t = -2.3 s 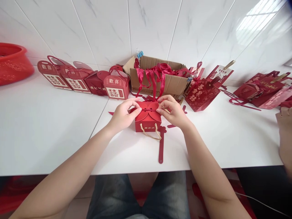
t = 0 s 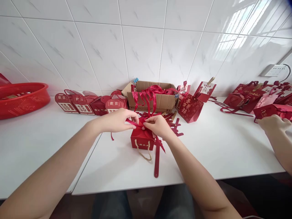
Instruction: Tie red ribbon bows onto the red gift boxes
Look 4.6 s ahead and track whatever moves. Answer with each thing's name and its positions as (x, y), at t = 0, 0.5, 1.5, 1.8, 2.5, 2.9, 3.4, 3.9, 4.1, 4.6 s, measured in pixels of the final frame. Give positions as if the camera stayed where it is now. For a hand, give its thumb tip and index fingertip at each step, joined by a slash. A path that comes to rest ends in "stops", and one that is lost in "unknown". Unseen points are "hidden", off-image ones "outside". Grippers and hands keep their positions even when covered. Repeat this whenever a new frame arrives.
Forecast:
red gift box with gold rope handle: (142, 136) (141, 136) (138, 138) (138, 138) (136, 139) (135, 139) (138, 140) (137, 141) stops
red satin ribbon: (142, 123) (141, 121) (139, 124) (139, 125) (140, 124) (140, 125) (140, 125) (139, 128) (138, 128) (137, 128)
left hand: (139, 127)/(138, 126) (141, 115)/(138, 119) (140, 127)/(137, 126) (138, 126)/(136, 126) (138, 125)/(136, 124) (138, 128)/(139, 128) (135, 127)/(138, 128) (136, 128)/(138, 128) (134, 128)/(136, 129) (133, 128)/(135, 126)
right hand: (145, 124)/(143, 129) (139, 123)/(141, 130) (140, 126)/(139, 126) (141, 128)/(139, 127) (141, 125)/(140, 131) (140, 126)/(139, 129) (148, 127)/(145, 117) (144, 128)/(136, 123) (146, 128)/(136, 129) (144, 131)/(136, 128)

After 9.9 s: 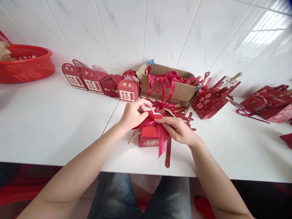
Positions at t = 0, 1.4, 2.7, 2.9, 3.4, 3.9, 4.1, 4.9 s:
red gift box with gold rope handle: (150, 133) (157, 132) (158, 135) (158, 135) (158, 134) (157, 134) (157, 134) (174, 127)
red satin ribbon: (152, 120) (159, 121) (164, 123) (164, 123) (163, 123) (159, 124) (159, 124) (174, 114)
left hand: (146, 112)/(151, 108) (149, 117)/(156, 108) (164, 124)/(160, 124) (164, 125)/(160, 125) (164, 126)/(160, 126) (157, 105)/(161, 112) (148, 97)/(157, 107) (144, 102)/(150, 109)
right hand: (164, 125)/(153, 122) (172, 117)/(168, 108) (168, 116)/(165, 115) (168, 116)/(168, 114) (169, 116)/(170, 113) (177, 108)/(168, 106) (178, 122)/(168, 106) (185, 135)/(175, 108)

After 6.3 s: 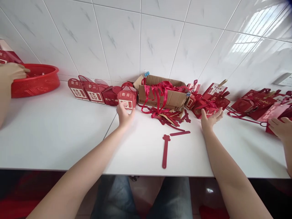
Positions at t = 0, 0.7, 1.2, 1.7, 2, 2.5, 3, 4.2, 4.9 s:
red double-happiness gift box with red cord handles: (127, 100) (129, 103) (153, 124) (154, 125) (154, 124) (147, 120) (139, 116) (142, 115) (144, 116)
red satin ribbon: hidden hidden hidden hidden hidden (167, 119) (165, 116) hidden (174, 127)
left hand: (134, 110)/(127, 104) (133, 111)/(117, 99) (141, 127)/(142, 111) (132, 118)/(132, 122) (128, 111)/(131, 105) (145, 130)/(137, 105) (135, 124)/(131, 102) (137, 125)/(134, 103) (141, 128)/(134, 105)
right hand: (201, 110)/(221, 108) (171, 117)/(176, 106) (162, 125)/(163, 115) (163, 125)/(166, 123) (168, 120)/(166, 119) (168, 121)/(169, 120) (163, 107)/(165, 109) unknown

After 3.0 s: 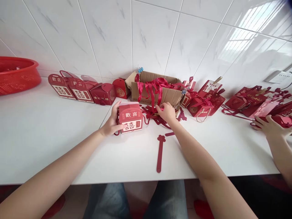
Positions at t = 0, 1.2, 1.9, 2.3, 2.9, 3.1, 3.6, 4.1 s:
red double-happiness gift box with red cord handles: (130, 118) (133, 117) (135, 118) (136, 118) (136, 118) (136, 118) (137, 119) (137, 120)
red satin ribbon: (160, 116) hidden (169, 127) (159, 125) (155, 125) (154, 124) (153, 121) (145, 120)
left hand: (127, 125)/(122, 101) (128, 127)/(125, 103) (133, 130)/(125, 105) (130, 122)/(127, 111) (131, 123)/(127, 111) (132, 123)/(128, 111) (133, 125)/(129, 112) (134, 126)/(131, 109)

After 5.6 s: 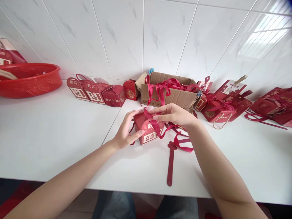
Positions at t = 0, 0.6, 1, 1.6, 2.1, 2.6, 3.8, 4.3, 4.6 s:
red double-happiness gift box with red cord handles: (149, 128) (150, 129) (151, 130) (152, 131) (150, 133) (149, 138) (154, 139) stops
red satin ribbon: (156, 125) (156, 126) (157, 128) (157, 128) (161, 110) (172, 111) (178, 114) (175, 119) (175, 123)
left hand: (144, 131)/(141, 112) (144, 134)/(142, 113) (144, 134)/(144, 114) (144, 136)/(145, 115) (140, 132)/(143, 116) (135, 127)/(147, 123) (137, 164)/(138, 166) (148, 171)/(150, 176) (131, 150)/(133, 152)
right hand: (154, 118)/(147, 113) (150, 112)/(150, 112) (151, 111)/(154, 106) (152, 112)/(151, 108) (181, 87)/(183, 84) (220, 74)/(224, 76) (227, 71)/(220, 67) (228, 66)/(222, 67) (224, 65)/(221, 70)

